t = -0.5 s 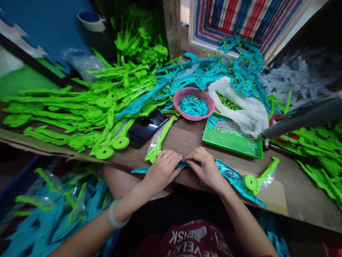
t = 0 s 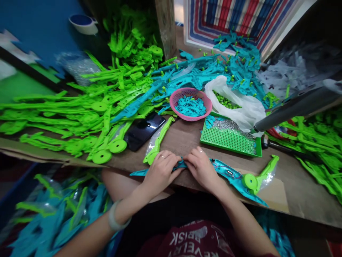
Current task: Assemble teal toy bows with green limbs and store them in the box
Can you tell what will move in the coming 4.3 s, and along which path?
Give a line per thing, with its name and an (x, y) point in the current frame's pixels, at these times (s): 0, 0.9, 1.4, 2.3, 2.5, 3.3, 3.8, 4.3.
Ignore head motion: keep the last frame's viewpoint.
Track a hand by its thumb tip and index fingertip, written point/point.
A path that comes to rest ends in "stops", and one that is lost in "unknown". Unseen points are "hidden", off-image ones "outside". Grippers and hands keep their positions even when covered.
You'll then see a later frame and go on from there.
teal bow half-shell with wiring: (192, 165) (190, 164) (192, 163) (189, 162) (188, 162) (198, 164) (206, 166) (211, 165)
left hand: (182, 164)/(180, 165) (182, 165)/(181, 167) (181, 165)/(182, 164) (178, 161)/(183, 163) (177, 162)/(182, 163) (171, 168)/(181, 159) (177, 174)/(183, 169) (203, 170)/(206, 167)
right hand: (184, 160)/(182, 163) (189, 161)/(189, 164) (187, 160)/(184, 163) (189, 161)/(185, 164) (191, 164)/(186, 165) (196, 176)/(194, 170) (229, 192)/(226, 187) (233, 177)/(231, 171)

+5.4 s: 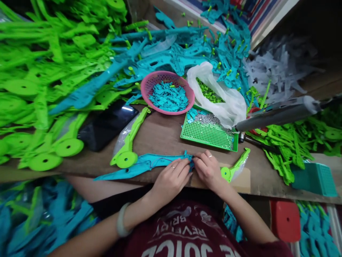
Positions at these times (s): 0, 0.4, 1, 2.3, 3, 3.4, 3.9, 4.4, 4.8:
teal bow half-shell with wiring: (187, 161) (185, 165) (184, 168) (189, 164) (188, 162) (191, 165) stops
left hand: (190, 173)/(192, 167) (177, 163)/(181, 163) (177, 161)/(176, 164) (188, 173)/(190, 167) (185, 175)/(194, 169) (185, 175)/(192, 170) (192, 168)/(188, 170) (191, 168)/(190, 170) (192, 166)/(194, 166)
right hand: (195, 162)/(192, 163) (196, 160)/(193, 164) (195, 162)/(193, 167) (197, 159)/(194, 165) (195, 160)/(194, 166) (200, 170)/(199, 169) (202, 170)/(197, 167) (198, 176)/(194, 174) (197, 175)/(192, 177)

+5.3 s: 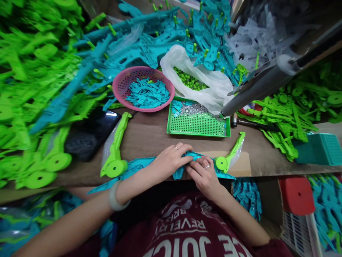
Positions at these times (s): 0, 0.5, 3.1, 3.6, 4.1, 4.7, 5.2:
teal bow half-shell with wiring: (184, 160) (186, 161) hidden hidden (188, 150) (181, 155) (179, 155)
left hand: (188, 159)/(190, 159) (188, 162)/(195, 153) unknown
right hand: (191, 170)/(184, 168) (194, 161)/(191, 163) unknown

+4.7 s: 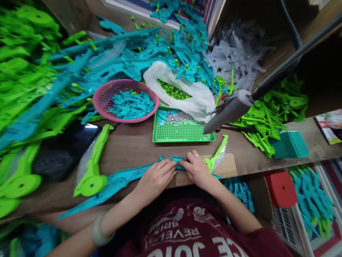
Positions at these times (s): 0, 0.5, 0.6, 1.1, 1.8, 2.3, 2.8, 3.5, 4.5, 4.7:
right hand: (182, 163)/(179, 164) (183, 163)/(179, 164) (183, 163)/(178, 164) (184, 165)/(177, 164) (195, 165)/(190, 164) (198, 166)/(193, 164) (198, 172)/(193, 169) (200, 171)/(193, 167) (192, 183)/(189, 171) (187, 183)/(190, 169)

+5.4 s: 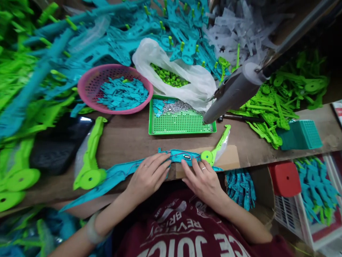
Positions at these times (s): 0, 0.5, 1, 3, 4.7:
teal bow half-shell with wiring: (168, 157) (166, 158) (166, 157) (166, 158) (163, 163)
left hand: (166, 168)/(172, 162) (172, 170)/(176, 165) (169, 170)/(174, 166) (176, 167)/(181, 156) outside
right hand: (184, 177)/(183, 161) (183, 168)/(178, 161) (178, 164)/(177, 162) (194, 24)/(202, 18) (193, 157)/(193, 156)

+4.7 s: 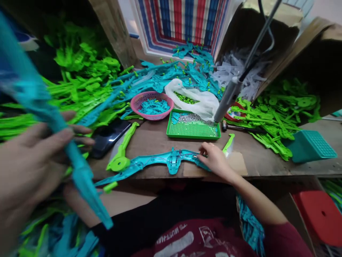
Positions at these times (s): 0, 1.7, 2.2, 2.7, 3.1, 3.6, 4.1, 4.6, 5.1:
teal bow cover shell: (40, 104) hidden (170, 146) (180, 154) (181, 150) (183, 151) (173, 158) (174, 160) (175, 155)
right hand: (200, 156)/(200, 154) (238, 149)/(234, 148) (190, 153)/(178, 139) (192, 156)/(184, 145) (190, 155)/(185, 142) (194, 156)/(189, 144) (188, 158)/(179, 148) (187, 161)/(187, 152) (194, 161)/(194, 151)

